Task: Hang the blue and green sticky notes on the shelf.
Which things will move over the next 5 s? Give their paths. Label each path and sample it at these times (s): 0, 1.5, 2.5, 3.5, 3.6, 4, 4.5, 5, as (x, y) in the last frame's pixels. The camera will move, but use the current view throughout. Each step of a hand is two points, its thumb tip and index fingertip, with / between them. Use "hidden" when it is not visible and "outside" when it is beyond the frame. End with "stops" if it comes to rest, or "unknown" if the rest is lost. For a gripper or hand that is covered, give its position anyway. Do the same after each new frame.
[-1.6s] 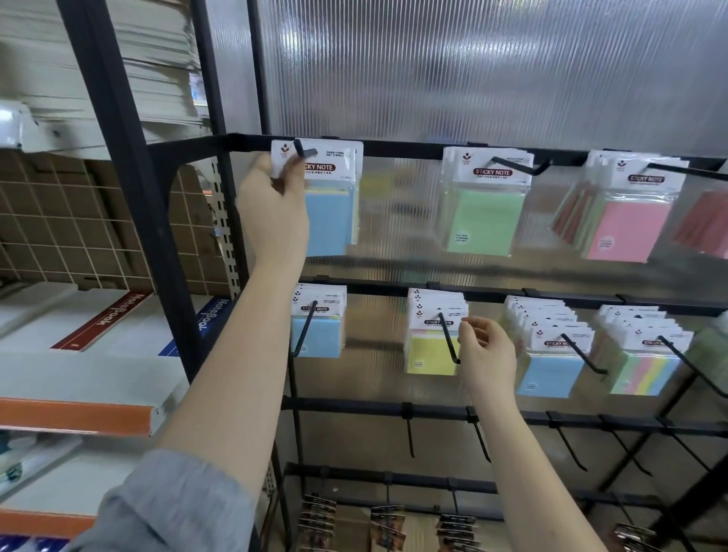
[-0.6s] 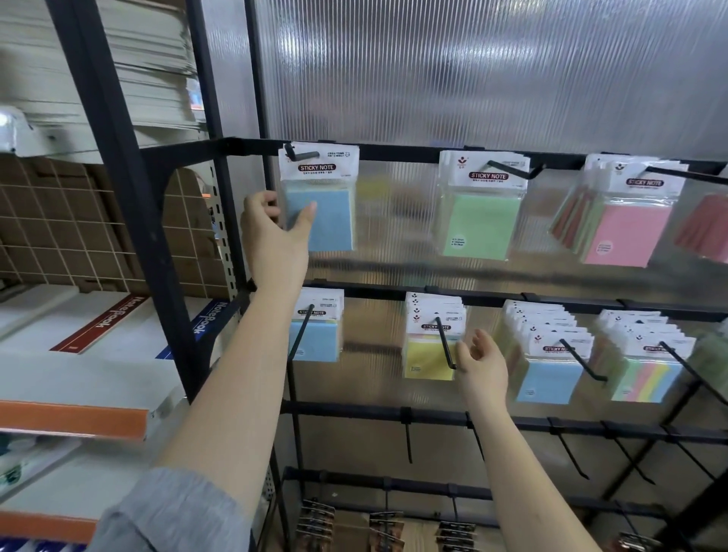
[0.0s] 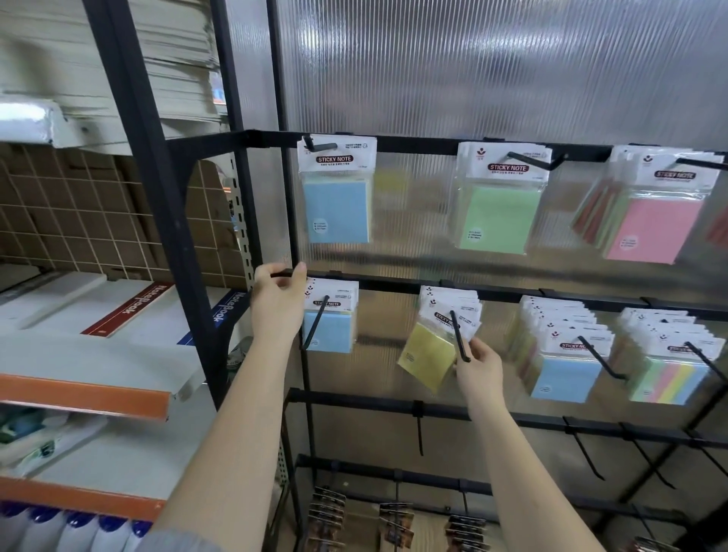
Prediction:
yellow sticky note pack: (436, 346) (478, 386) (462, 377) (469, 375) (472, 374) (471, 373) (468, 371) (478, 372)
blue sticky note pack: (330, 318) (334, 330) (300, 378) (320, 205) (319, 198) (321, 190) (325, 197) (339, 191)
left hand: (300, 263)/(282, 262) (319, 311)/(320, 316) (274, 334)/(289, 348) (288, 150)/(299, 174) (285, 142)/(295, 173) (281, 128)/(291, 155) (293, 138)/(300, 171) (328, 157)/(302, 162)
right hand: (459, 330)/(449, 351) (487, 320)/(479, 341) (480, 316)/(475, 334) (488, 313)/(479, 332) (490, 313)/(481, 332) (490, 310)/(481, 332) (488, 308)/(478, 331) (497, 311)/(484, 333)

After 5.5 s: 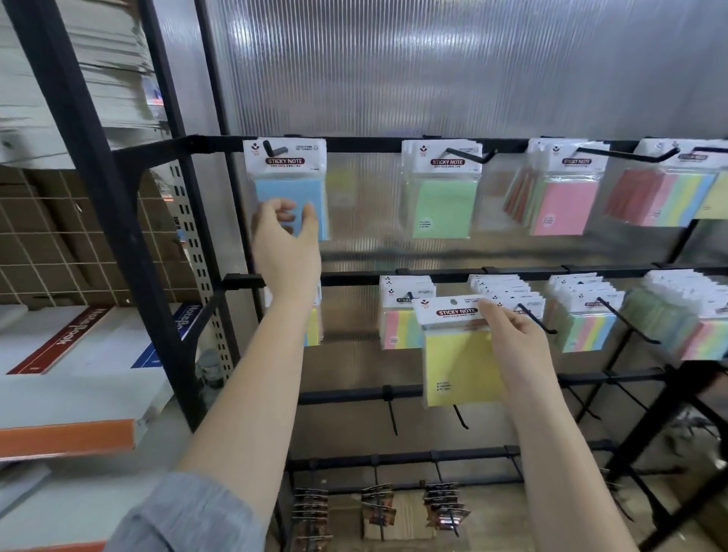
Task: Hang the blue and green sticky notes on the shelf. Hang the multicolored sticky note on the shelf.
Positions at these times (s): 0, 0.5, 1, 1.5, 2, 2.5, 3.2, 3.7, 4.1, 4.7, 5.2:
yellow sticky note pack: (461, 352) (619, 331) outside outside outside outside outside outside outside stops
multicolored sticky note pack: (709, 332) (709, 332) (709, 332) (709, 332) (709, 332) (709, 332) (709, 332) (709, 332) (709, 332) (709, 332) (722, 341)
left hand: (306, 202)/(294, 204) (418, 271)/(420, 278) (555, 286)/(554, 289) (636, 276)/(630, 277) (640, 259)/(633, 257) (631, 264)/(628, 265) (622, 266)/(618, 267) (615, 264)/(611, 263) (615, 275)/(607, 273) (612, 305)/(606, 302) (603, 313)/(601, 312)
right hand: (479, 301)/(469, 316) (625, 287)/(608, 319) outside outside outside outside outside outside outside outside outside

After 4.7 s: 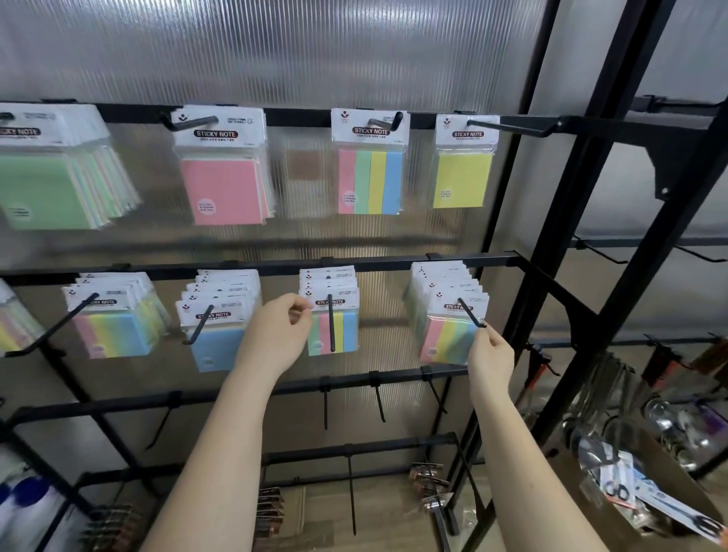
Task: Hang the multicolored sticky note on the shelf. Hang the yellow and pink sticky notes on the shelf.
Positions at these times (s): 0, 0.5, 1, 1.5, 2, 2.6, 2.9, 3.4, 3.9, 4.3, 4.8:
multicolored sticky note pack: (452, 330) (450, 340) (471, 361) (475, 348) (482, 346) (494, 354) (456, 306) (408, 176) (396, 176) (390, 182) (374, 169)
multicolored sticky note pack: (333, 323) (333, 323) (333, 323) (335, 328) (335, 352) (316, 378) (291, 343) (278, 296) (275, 287) (268, 289) (259, 285)
left hand: (305, 305)/(311, 301) (297, 315)/(304, 312) (303, 315)/(294, 300) (315, 312)/(311, 310) (311, 318)/(325, 338) (285, 335)/(293, 372) (256, 296)/(261, 334) (244, 248)/(241, 287) (240, 244)/(245, 279) (231, 246)/(240, 280) (222, 242)/(230, 280)
right hand: (483, 334)/(468, 322) (472, 328)/(456, 336) (499, 335)/(509, 362) (509, 320)/(504, 347) (515, 316)/(500, 334) (529, 311)/(513, 332) (482, 260)/(467, 276) (417, 119)/(409, 158) (405, 94)/(417, 158) (401, 119)/(405, 174) (377, 131)/(399, 137)

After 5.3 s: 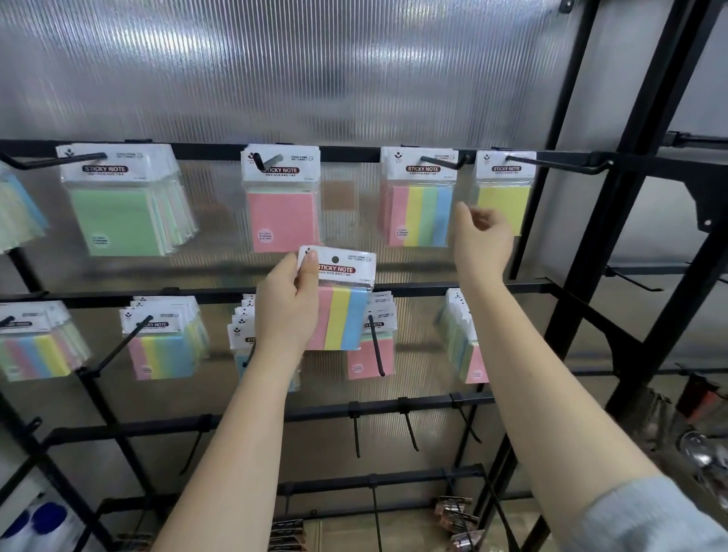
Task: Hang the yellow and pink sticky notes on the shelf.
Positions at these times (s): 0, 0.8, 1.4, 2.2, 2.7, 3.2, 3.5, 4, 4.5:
multicolored sticky note pack: (333, 299) (450, 210) (452, 210) (424, 199) stops
pink sticky note pack: (478, 359) (478, 359) (478, 359) (478, 359) (491, 353) (488, 358) (509, 379) (520, 386) (516, 379)
left hand: (310, 251)/(305, 288) (437, 142)/(427, 186) (437, 151)/(425, 199) (421, 153)/(389, 162) (395, 212)/(382, 214) (359, 282)/(354, 288) (352, 311)/(346, 314) (352, 337)/(346, 328) (356, 339)/(353, 346)
right hand: (460, 205)/(460, 211) (508, 333)/(500, 323) (513, 343)/(506, 323) (509, 349)/(526, 331) (500, 347)/(504, 339) (502, 353)/(495, 368) (538, 370)/(518, 382) (556, 373)/(539, 397) (556, 361)/(530, 378)

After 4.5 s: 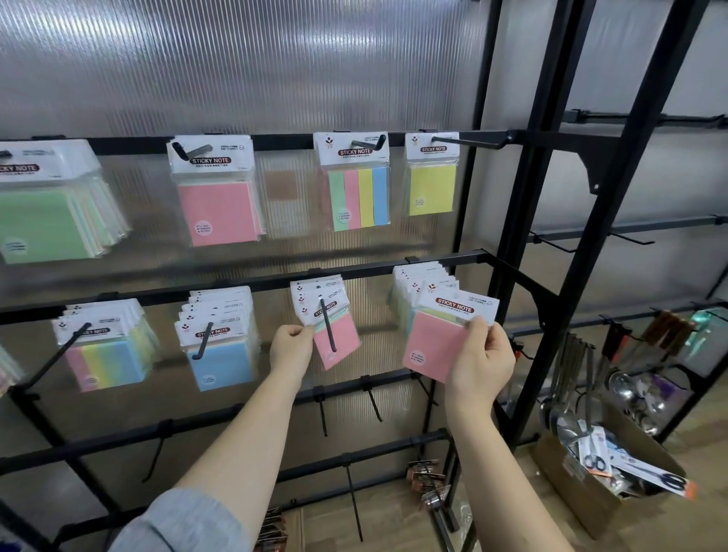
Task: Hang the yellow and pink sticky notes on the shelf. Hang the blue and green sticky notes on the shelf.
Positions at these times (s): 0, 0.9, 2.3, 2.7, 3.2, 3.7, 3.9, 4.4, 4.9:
pink sticky note pack: (446, 336) (476, 342) (104, 207) (101, 206) (153, 202) (181, 192) (180, 192) (182, 193) hidden
pink sticky note pack: (332, 330) (347, 386) (71, 344) (71, 334) (84, 337) (67, 332) (64, 329) (114, 274) (169, 206)
left hand: (310, 323)/(308, 330) (315, 344)/(327, 370) (61, 289)/(64, 325) (62, 282)/(56, 322) (52, 287)/(83, 316) (36, 281)/(56, 319) (35, 278)/(47, 317) (85, 219)/(114, 240) (139, 136)/(168, 163)
right hand: (483, 317)/(461, 334) (501, 310)/(497, 337) (193, 148)/(180, 184) (205, 151)/(194, 190) (217, 155)/(229, 191) (222, 152)/(244, 154) (234, 156)/(257, 157) (315, 283)/(313, 283) (332, 336)/(334, 329)

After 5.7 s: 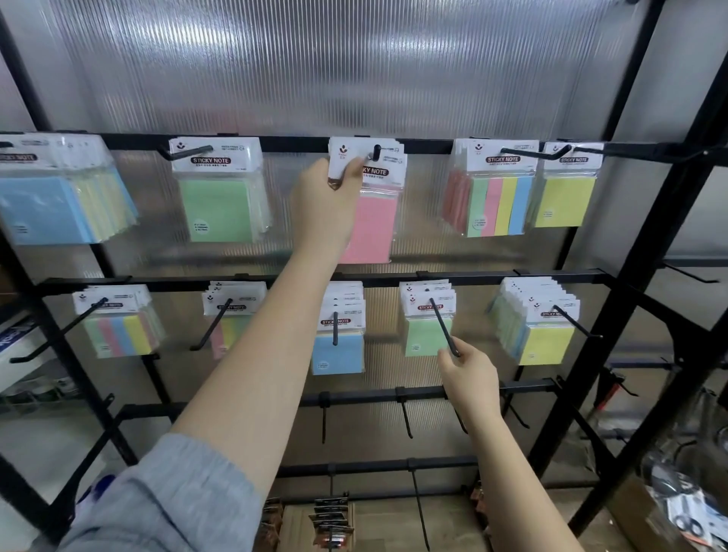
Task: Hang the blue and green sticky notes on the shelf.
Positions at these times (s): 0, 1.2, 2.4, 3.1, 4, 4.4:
green sticky note pack: (429, 324) (429, 324) (429, 324) (423, 334) (455, 381) (468, 365)
left hand: (358, 154)/(357, 182) (347, 205)/(328, 206) (281, 321)/(279, 322) (285, 328)/(284, 329) (312, 336)/(307, 325) (329, 338)/(336, 342)
right hand: (446, 349)/(440, 336) (446, 347)/(442, 323) (434, 339)/(437, 333) (434, 332)/(435, 329) (477, 351)/(467, 369) (495, 334)/(481, 352)

